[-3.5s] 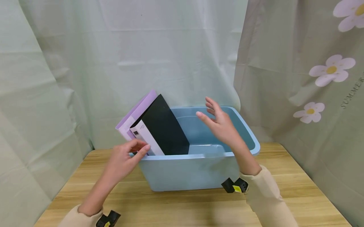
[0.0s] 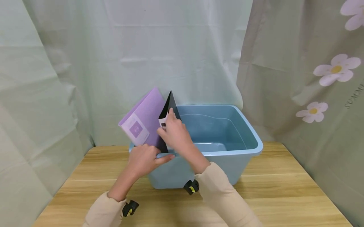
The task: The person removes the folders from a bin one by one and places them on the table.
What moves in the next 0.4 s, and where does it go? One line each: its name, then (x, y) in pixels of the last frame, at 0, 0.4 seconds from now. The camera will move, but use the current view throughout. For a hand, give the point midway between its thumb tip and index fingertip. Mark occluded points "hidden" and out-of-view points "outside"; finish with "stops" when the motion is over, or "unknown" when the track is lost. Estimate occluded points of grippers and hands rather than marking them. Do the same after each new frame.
black folder: (169, 117) (178, 123)
right hand: (161, 118) (172, 116)

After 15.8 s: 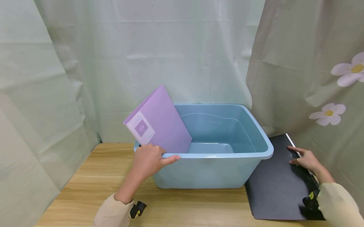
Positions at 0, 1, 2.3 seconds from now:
black folder: (280, 178) (276, 181) (273, 184)

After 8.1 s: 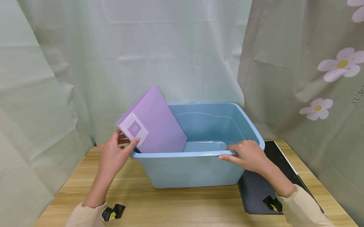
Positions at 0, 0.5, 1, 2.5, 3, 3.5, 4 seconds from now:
purple folder: (153, 123) (153, 123) (153, 123) (153, 117) (147, 110) (140, 102) (124, 89)
left hand: (126, 135) (128, 139) (128, 139) (125, 128) (117, 118) (107, 109) (86, 96)

